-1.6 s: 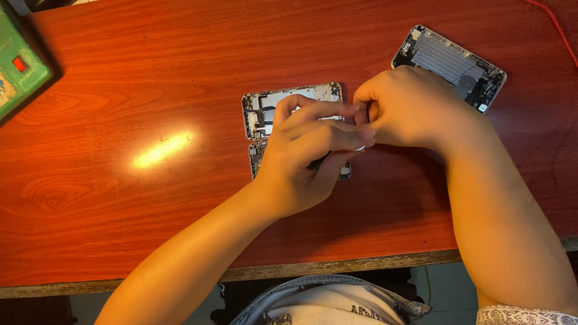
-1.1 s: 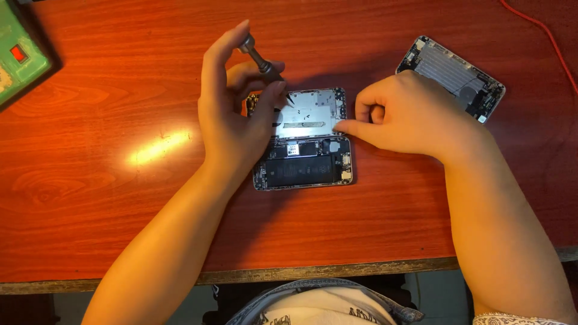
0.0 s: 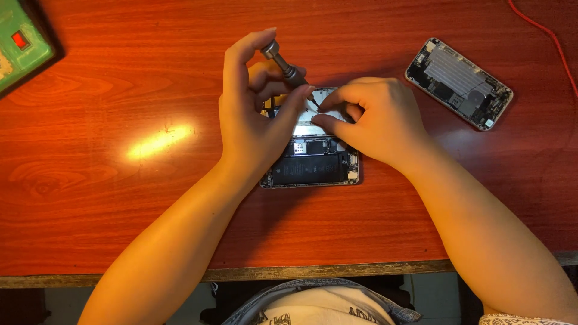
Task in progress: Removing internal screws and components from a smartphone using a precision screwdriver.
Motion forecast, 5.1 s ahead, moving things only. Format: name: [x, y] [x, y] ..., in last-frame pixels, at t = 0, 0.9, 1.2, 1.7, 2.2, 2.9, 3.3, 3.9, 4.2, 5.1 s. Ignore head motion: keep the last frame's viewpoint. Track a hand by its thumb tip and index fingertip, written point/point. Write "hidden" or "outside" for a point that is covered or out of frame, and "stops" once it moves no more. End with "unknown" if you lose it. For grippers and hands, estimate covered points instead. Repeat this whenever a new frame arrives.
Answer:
metal precision screwdriver: [293, 74] [291, 74] [293, 74] [293, 75] [301, 82] [307, 88] [336, 130] [359, 151] [352, 144] [317, 109]
left hand: [309, 91]/[273, 40] [309, 90]/[272, 38] [309, 90]/[272, 38] [310, 92]/[273, 39] [311, 94]/[289, 44] [315, 103]/[301, 56] [341, 144]/[334, 103] [353, 161]/[368, 132] [352, 159]/[360, 123] [328, 123]/[303, 76]
right hand: [314, 121]/[321, 112] [315, 117]/[322, 115] [311, 118]/[320, 111] [316, 120]/[320, 107] [318, 117]/[322, 117] [318, 119]/[320, 116] [354, 128]/[390, 132] [381, 138]/[386, 138] [359, 140]/[382, 134] [335, 144]/[341, 145]

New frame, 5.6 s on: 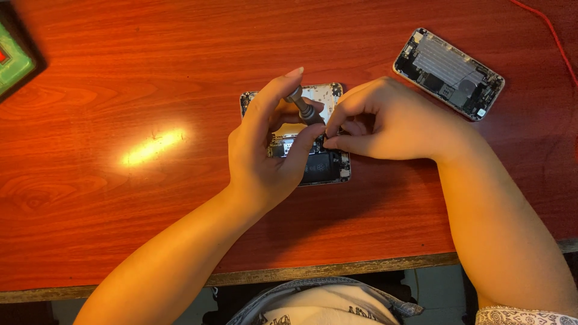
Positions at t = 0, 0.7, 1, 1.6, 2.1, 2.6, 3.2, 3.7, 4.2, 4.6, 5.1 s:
metal precision screwdriver: [307, 113] [343, 143] [345, 144] hidden hidden hidden hidden hidden [297, 95] [291, 87] [294, 90]
left hand: [316, 124]/[299, 79] [345, 157]/[352, 119] [346, 157]/[354, 122] [374, 163]/[380, 175] [352, 145]/[369, 164] [346, 150]/[374, 166] [358, 151]/[367, 168] [338, 150]/[365, 166] [304, 107]/[282, 56] [298, 104]/[287, 52] [304, 105]/[283, 56]
right hand: [325, 147]/[330, 146] [356, 135]/[373, 136] [360, 138]/[373, 136] [353, 139]/[364, 137] [354, 140]/[371, 137] [355, 138]/[362, 138] [346, 144]/[372, 134] [345, 143]/[366, 139] [339, 135]/[364, 133] [330, 110]/[330, 114] [309, 129]/[311, 116]

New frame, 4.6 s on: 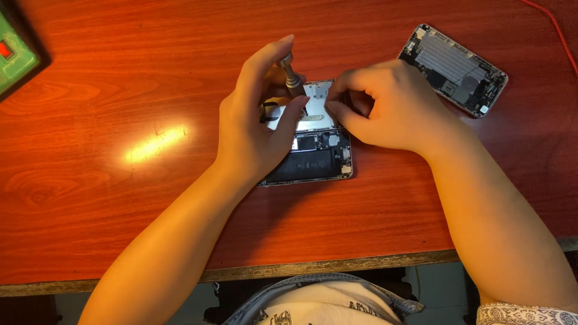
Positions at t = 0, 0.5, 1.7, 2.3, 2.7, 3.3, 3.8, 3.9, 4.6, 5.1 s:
metal precision screwdriver: [294, 82] [296, 85] [312, 110] [312, 107] [316, 113] hidden hidden hidden hidden [265, 66]
left hand: [300, 100]/[290, 47] [307, 100]/[286, 50] [318, 121]/[318, 80] [316, 120]/[318, 77] [316, 126]/[321, 80] [326, 114]/[325, 114] [330, 120]/[329, 124] [316, 125]/[332, 131] [323, 119]/[322, 123] [279, 77]/[247, 27]
right hand: [332, 106]/[332, 109] [311, 125]/[313, 112] [338, 130]/[378, 130] [341, 134]/[372, 133] [341, 134]/[374, 130] [340, 133]/[373, 131] [340, 133]/[373, 130] [338, 130]/[377, 129] [340, 135]/[373, 131] [339, 130]/[366, 129]

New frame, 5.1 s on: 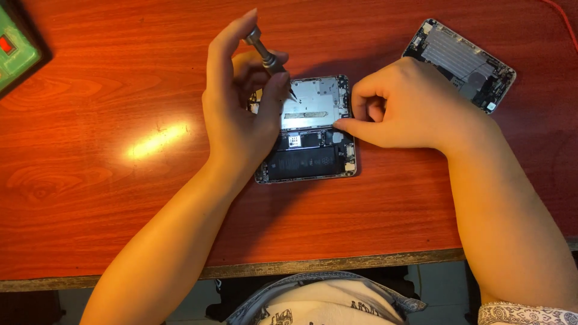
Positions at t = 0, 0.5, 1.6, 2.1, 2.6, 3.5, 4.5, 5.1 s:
metal precision screwdriver: [270, 62] [274, 64] [284, 71] [284, 69] [293, 79] [335, 133] [348, 143] [354, 149]
left hand: [284, 73]/[252, 22] [286, 79]/[258, 27] [288, 88]/[270, 35] [291, 88]/[266, 34] [298, 92]/[279, 43] [344, 151]/[334, 109] [351, 159]/[360, 118] [382, 179]/[375, 174]
right hand: [343, 128]/[371, 126] [338, 103]/[340, 105] [308, 109]/[311, 105] [305, 108]/[312, 108] [308, 109]/[312, 109] [358, 136]/[378, 126] [359, 138]/[380, 128] [358, 138]/[377, 132]

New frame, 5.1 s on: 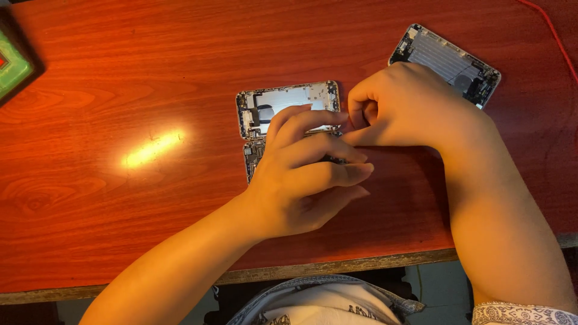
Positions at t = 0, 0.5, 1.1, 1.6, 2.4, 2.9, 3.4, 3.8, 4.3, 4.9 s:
metal precision screwdriver: [342, 152] [347, 158] [272, 78] [271, 78] [282, 90] [315, 133] [340, 156] [341, 157] hidden hidden
left hand: [369, 181]/[361, 177] [343, 160]/[370, 135] [284, 95]/[256, 41] [284, 93]/[257, 40] [292, 103]/[267, 55] [325, 146]/[308, 104] [345, 169]/[349, 135] [346, 170]/[351, 137] [369, 178]/[368, 190] [354, 177]/[365, 192]
right hand: [347, 141]/[365, 135] [368, 131]/[367, 136] [327, 112]/[330, 110] [312, 124]/[309, 108] [302, 123]/[308, 119] [334, 127]/[369, 129] [342, 139]/[363, 133] [352, 136]/[364, 132] [343, 142]/[369, 131] [339, 139]/[373, 132]

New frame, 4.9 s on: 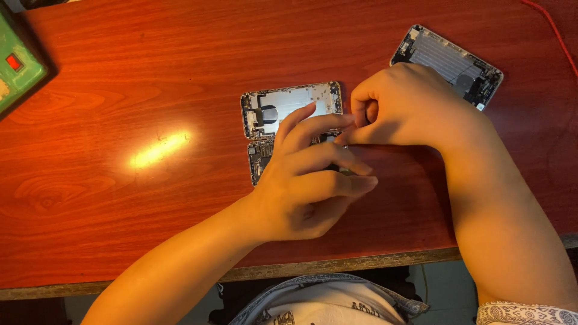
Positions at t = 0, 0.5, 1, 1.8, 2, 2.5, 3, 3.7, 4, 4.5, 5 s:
metal precision screwdriver: hidden [342, 143] [277, 83] [274, 81] [278, 84] [276, 87] [276, 88] [304, 108] [295, 103] [277, 101] [281, 105]
left hand: [355, 175]/[366, 190] [337, 151]/[357, 119] [288, 97]/[267, 47] [289, 96]/[258, 43] [293, 98]/[262, 47] [289, 98]/[259, 52] [292, 100]/[257, 52] [308, 124]/[304, 78] [300, 117]/[294, 69] [287, 122]/[268, 70] [291, 125]/[279, 74]
right hand: [341, 139]/[375, 132] [345, 135]/[378, 130] [327, 115]/[330, 118] [303, 127]/[304, 112] [303, 122]/[310, 119] [304, 120]/[310, 121] [304, 124]/[311, 122] [335, 138]/[370, 131] stops

